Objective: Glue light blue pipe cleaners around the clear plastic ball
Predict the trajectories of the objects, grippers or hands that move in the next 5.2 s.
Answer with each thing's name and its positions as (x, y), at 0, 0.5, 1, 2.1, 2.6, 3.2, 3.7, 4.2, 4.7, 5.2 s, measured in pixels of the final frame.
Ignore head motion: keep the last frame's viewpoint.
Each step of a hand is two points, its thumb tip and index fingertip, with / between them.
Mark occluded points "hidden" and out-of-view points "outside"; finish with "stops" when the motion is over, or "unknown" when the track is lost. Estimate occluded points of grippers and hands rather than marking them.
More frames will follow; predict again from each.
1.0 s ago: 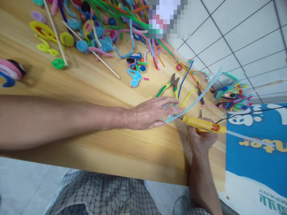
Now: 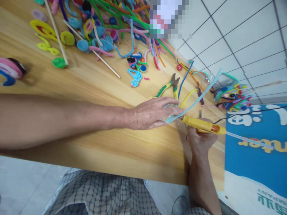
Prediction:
light blue pipe cleaner: (196, 102) (196, 102) (195, 102) (192, 103) (185, 103) (189, 105) (189, 108) (191, 108) stops
yellow hot glue gun: (203, 125) (203, 126) (203, 125) (202, 125) (237, 123) (223, 127) stops
left hand: (164, 120)/(182, 112) (165, 121)/(181, 113) (165, 121)/(181, 113) (165, 122)/(182, 113) (164, 122)/(181, 113) (165, 124)/(180, 113) (165, 123)/(179, 114) (164, 124)/(181, 115) (163, 127)/(180, 114) (163, 123)/(182, 115)
right hand: (188, 124)/(193, 122) (188, 125)/(193, 123) (187, 123)/(193, 122) (187, 123)/(193, 121) (223, 122)/(220, 123) (209, 133)/(211, 132) (179, 115)/(180, 108) (177, 112)/(180, 110) stops

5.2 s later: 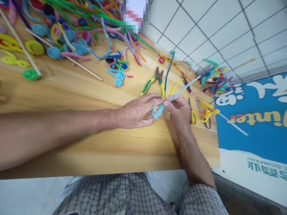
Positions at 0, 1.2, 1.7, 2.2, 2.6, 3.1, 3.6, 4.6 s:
light blue pipe cleaner: (175, 96) (175, 97) (175, 97) (171, 98) (170, 99) (170, 99) stops
left hand: (153, 117)/(167, 105) (157, 121)/(164, 105) (157, 119)/(164, 104) (157, 120)/(165, 104) (157, 116)/(163, 105) (154, 117)/(164, 105) (156, 119)/(163, 107) (157, 119)/(162, 105)

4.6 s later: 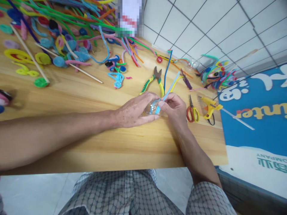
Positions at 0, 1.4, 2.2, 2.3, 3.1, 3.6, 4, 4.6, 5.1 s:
light blue pipe cleaner: (165, 97) (168, 99) (168, 95) (168, 95) (171, 95) stops
yellow hot glue gun: (211, 105) (211, 105) (191, 107) (190, 107) (189, 108) stops
right hand: (155, 102)/(161, 102) (206, 107)/(209, 109) (179, 110)/(184, 114) (179, 109)/(184, 114) (178, 112)/(182, 113) stops

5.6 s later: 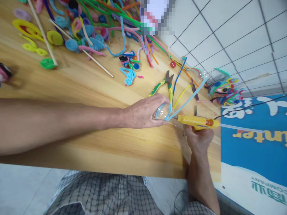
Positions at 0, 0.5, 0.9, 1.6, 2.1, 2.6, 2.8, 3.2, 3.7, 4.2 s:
light blue pipe cleaner: (184, 105) (184, 105) (184, 104) (183, 106) (183, 108) (182, 107) (181, 108) (179, 108) stops
yellow hot glue gun: (197, 122) (197, 122) (210, 122) (216, 120) (213, 123) stops
right hand: (185, 123)/(188, 122) (185, 122)/(188, 122) (193, 120)/(196, 121) (206, 124)/(212, 126) (171, 116)/(176, 106) (168, 111)/(173, 110) (167, 111)/(172, 110) (167, 112)/(172, 110) (167, 112)/(171, 110) (167, 113)/(169, 111)

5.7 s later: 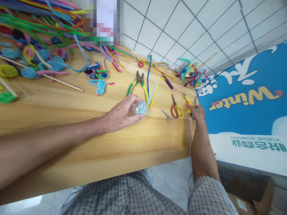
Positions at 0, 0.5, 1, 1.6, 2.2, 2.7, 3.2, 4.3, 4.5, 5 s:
yellow hot glue gun: (189, 103) (188, 103) (200, 101) (192, 100) stops
right hand: (190, 105)/(192, 108) (187, 106)/(187, 109) (191, 105)/(193, 105) (188, 104)/(191, 102) (187, 103)/(188, 105) (171, 111)/(172, 106) (142, 111)/(141, 104) (141, 107)/(144, 103) stops

